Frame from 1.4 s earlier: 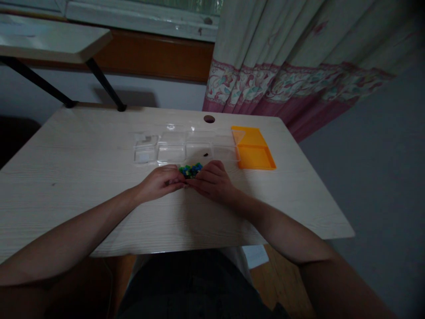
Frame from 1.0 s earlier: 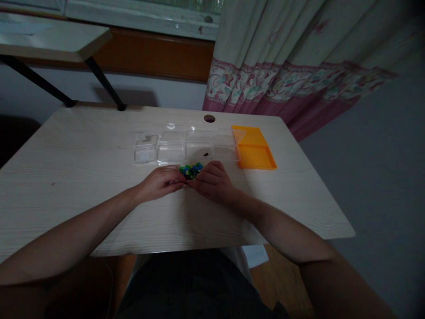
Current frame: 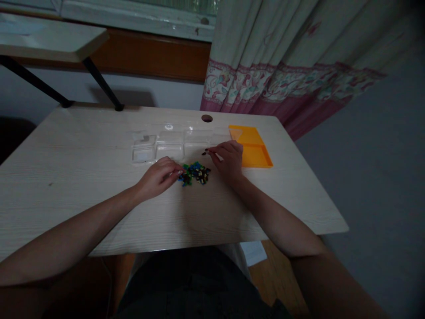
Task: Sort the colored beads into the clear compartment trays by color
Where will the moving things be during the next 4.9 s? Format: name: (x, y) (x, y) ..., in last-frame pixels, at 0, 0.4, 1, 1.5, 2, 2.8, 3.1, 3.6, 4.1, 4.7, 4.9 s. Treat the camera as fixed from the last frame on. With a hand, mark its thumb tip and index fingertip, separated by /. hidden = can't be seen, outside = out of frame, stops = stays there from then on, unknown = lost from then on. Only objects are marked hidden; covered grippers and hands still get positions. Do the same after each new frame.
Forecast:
small dark bead: hidden hidden hidden hidden hidden hidden hidden (183, 176) (184, 178) (190, 167) (195, 161)
left hand: (181, 174)/(185, 173) (181, 173)/(183, 170) (185, 180)/(185, 177) (184, 176)/(181, 176) (183, 175)/(181, 177) (181, 173)/(179, 177) (181, 173)/(179, 176) (183, 176)/(180, 179) (184, 177)/(181, 182) (181, 170)/(182, 175) (185, 175)/(184, 176)
right hand: (210, 151)/(209, 150) (210, 151)/(209, 150) (210, 150)/(209, 149) (209, 152)/(208, 151) (209, 152)/(208, 151) (197, 169)/(194, 165) (189, 179)/(186, 172) (186, 180)/(184, 176) (186, 181)/(185, 178) (191, 171)/(191, 169) (196, 162)/(196, 162)

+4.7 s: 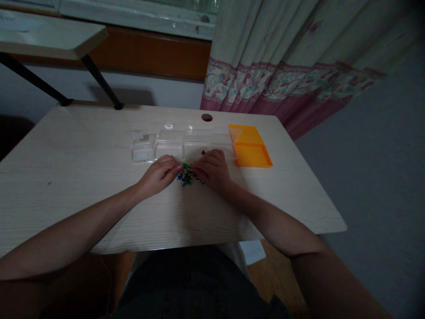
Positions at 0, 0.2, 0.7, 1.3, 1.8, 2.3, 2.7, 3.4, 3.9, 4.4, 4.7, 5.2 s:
small dark bead: (190, 167) (195, 161) (204, 150) (206, 149) (207, 150) (208, 151) (205, 152) hidden hidden hidden hidden hidden
small dark bead: hidden hidden hidden hidden hidden hidden hidden (182, 170) (182, 172) (182, 172) (183, 168) (202, 151)
left hand: (181, 169)/(181, 174) (184, 175)/(184, 175) (185, 180)/(188, 174) (185, 180)/(186, 176) (186, 182)/(182, 179) (185, 179)/(181, 179) (184, 175)/(179, 177) (181, 170)/(177, 177) stops
right hand: (191, 170)/(190, 168) (196, 161)/(196, 161) (206, 151)/(206, 151) (208, 149)/(209, 149) (209, 149)/(209, 149) (208, 150)/(208, 150) (208, 150)/(208, 150) (188, 178)/(183, 173) (188, 178)/(183, 176) (188, 178)/(184, 177) (190, 176)/(185, 174) (205, 154)/(204, 154)

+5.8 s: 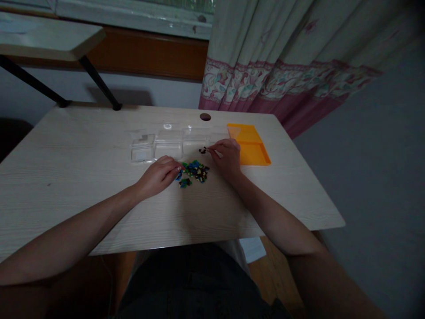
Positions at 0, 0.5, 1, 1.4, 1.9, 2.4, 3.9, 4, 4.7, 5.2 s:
small dark bead: hidden hidden hidden hidden hidden hidden (184, 171) (184, 171) (194, 160) (204, 149)
left hand: (180, 170)/(184, 171) (181, 170)/(184, 171) (181, 170)/(184, 171) (182, 172)/(183, 169) (185, 183)/(190, 175) (186, 183)/(189, 180) (183, 174)/(182, 175) stops
right hand: (209, 149)/(209, 149) (209, 150)/(208, 150) (209, 149)/(208, 149) (210, 149)/(208, 149) (208, 149)/(208, 150) (208, 150)/(206, 150) (189, 176)/(185, 173) (189, 175)/(185, 174) (197, 162)/(195, 160) (207, 150)/(206, 149)

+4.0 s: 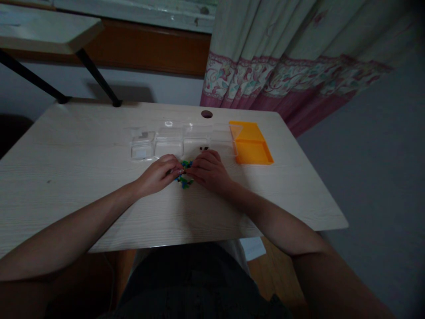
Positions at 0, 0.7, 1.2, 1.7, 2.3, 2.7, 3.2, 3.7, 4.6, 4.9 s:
small dark bead: (185, 169) (194, 158) (205, 146) (205, 147) (205, 149) hidden hidden hidden hidden hidden
small dark bead: hidden hidden hidden hidden hidden hidden hidden (178, 175) (183, 166) (184, 168)
left hand: (183, 172)/(182, 173) (183, 171)/(184, 172) (182, 171)/(183, 171) (182, 171)/(184, 171) (180, 169)/(182, 167) (181, 175)/(182, 171) (180, 180)/(178, 174) (180, 177)/(178, 175) (183, 168)/(181, 171) (184, 168)/(181, 172)
right hand: (189, 174)/(186, 172) (198, 161)/(196, 158) (208, 148)/(207, 147) (208, 148)/(208, 147) (209, 147)/(208, 147) (209, 147)/(209, 148) (209, 148)/(209, 148) (208, 149)/(208, 149) (188, 174)/(184, 168) (187, 175)/(184, 170)

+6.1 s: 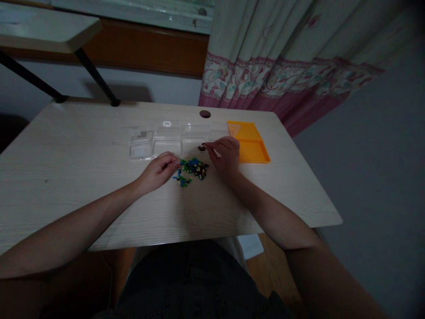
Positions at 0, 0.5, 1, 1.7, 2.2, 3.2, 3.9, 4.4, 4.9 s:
left hand: (178, 163)/(178, 168) (180, 164)/(178, 168) (180, 165)/(179, 169) (184, 175)/(183, 174) (187, 182)/(194, 170) (190, 182)/(191, 175) (188, 178)/(189, 177) (189, 182)/(191, 179) (190, 182)/(190, 180)
right hand: (206, 147)/(204, 146) (207, 146)/(207, 146) (207, 146)/(206, 147) (207, 147)/(206, 147) (206, 147)/(205, 147) (204, 149)/(202, 148) (202, 152)/(200, 151) stops

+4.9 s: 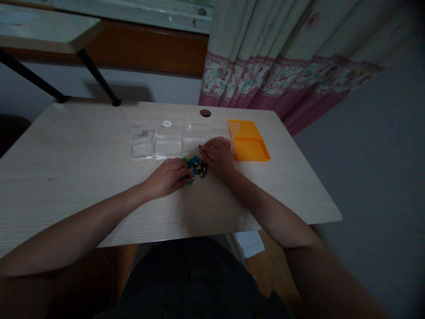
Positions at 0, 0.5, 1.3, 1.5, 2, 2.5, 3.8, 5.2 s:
small dark bead: hidden hidden hidden hidden (185, 166) (185, 162) (202, 149) (197, 152)
left hand: (191, 180)/(191, 178) (190, 178)/(189, 177) (190, 182)/(188, 180) (190, 181)/(188, 179) (185, 167)/(184, 168) (183, 162)/(181, 166) stops
right hand: (201, 151)/(199, 150) (201, 152)/(198, 150) (200, 153)/(198, 151) (200, 152)/(197, 152) (197, 158)/(194, 155) (188, 170)/(186, 165) (204, 150)/(203, 150) (208, 144)/(208, 145)

